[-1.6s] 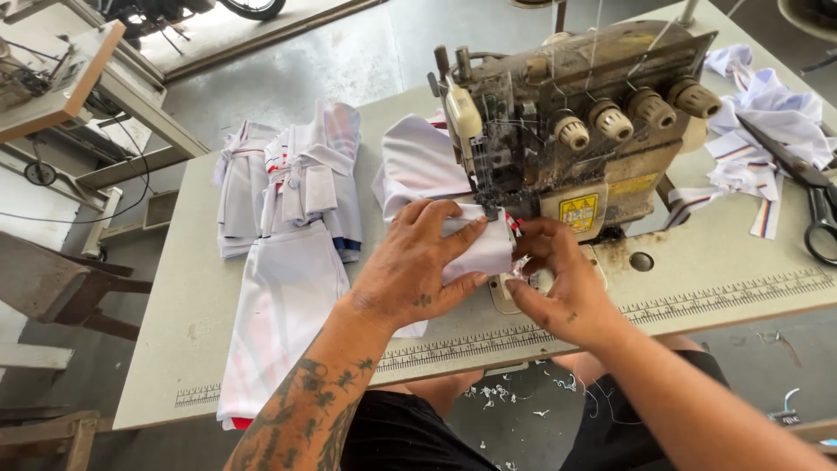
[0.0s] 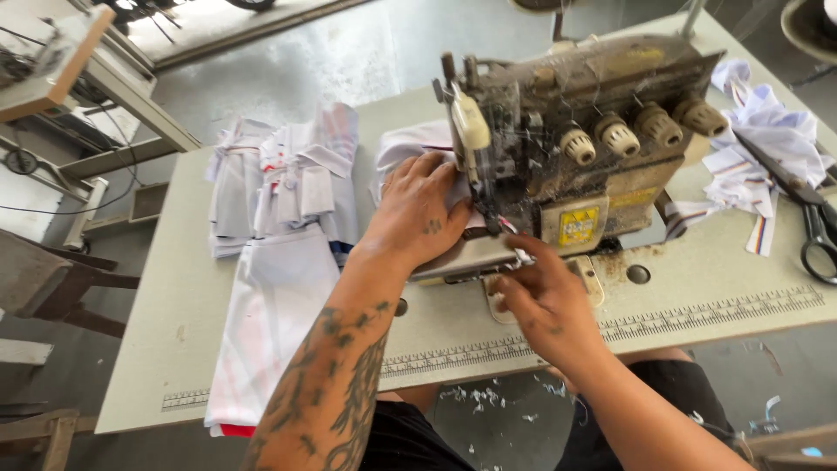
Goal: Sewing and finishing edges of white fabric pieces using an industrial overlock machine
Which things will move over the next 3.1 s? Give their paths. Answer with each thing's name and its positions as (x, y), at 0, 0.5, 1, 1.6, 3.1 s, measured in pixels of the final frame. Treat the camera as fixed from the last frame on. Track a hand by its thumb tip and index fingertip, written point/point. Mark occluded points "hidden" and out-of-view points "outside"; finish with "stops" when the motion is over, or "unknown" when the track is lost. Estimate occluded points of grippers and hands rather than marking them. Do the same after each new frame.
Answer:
white fabric piece with striped trim: (412, 150) (415, 175) (415, 178) (392, 223) (214, 389)
black scissors: (800, 196) (800, 196) (590, 281) (490, 321) (522, 410)
left hand: (474, 205)/(460, 170) (423, 189)/(406, 175) (425, 179)/(415, 181) (380, 176)/(381, 195) (352, 322)/(334, 335)

